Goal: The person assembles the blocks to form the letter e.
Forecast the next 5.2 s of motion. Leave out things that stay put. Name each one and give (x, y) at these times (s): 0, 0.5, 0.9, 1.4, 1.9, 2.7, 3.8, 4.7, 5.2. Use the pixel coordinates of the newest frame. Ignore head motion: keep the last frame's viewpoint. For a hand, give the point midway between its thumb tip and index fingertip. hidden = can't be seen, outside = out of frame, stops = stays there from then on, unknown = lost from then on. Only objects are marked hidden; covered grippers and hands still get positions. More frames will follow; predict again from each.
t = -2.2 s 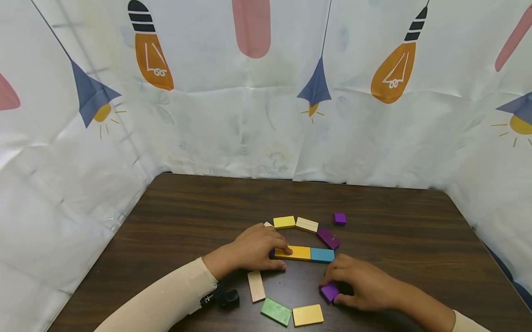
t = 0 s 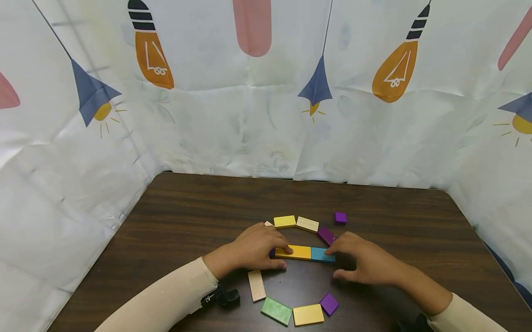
small purple square block: (341, 218) (341, 218) (341, 218) (340, 217) (341, 218) (344, 220) (346, 241) (344, 257) (342, 269)
right hand: (323, 268) (328, 242) (332, 231) (334, 222) (334, 220) (337, 223) (339, 244) (336, 262) (334, 272)

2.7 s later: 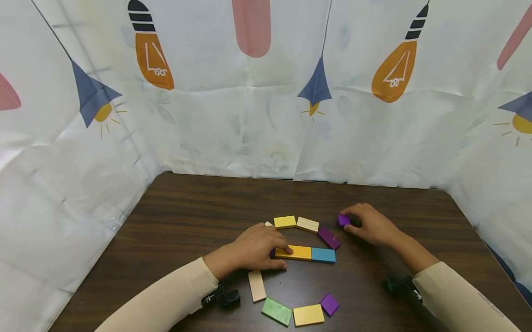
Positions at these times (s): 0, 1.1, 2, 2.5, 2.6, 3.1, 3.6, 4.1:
small purple square block: (344, 220) (346, 241) (343, 257) (342, 269) (341, 271) (338, 279) (338, 289) (338, 292)
right hand: (337, 223) (339, 245) (336, 262) (334, 272) (333, 274) (331, 283) (329, 293) (327, 295)

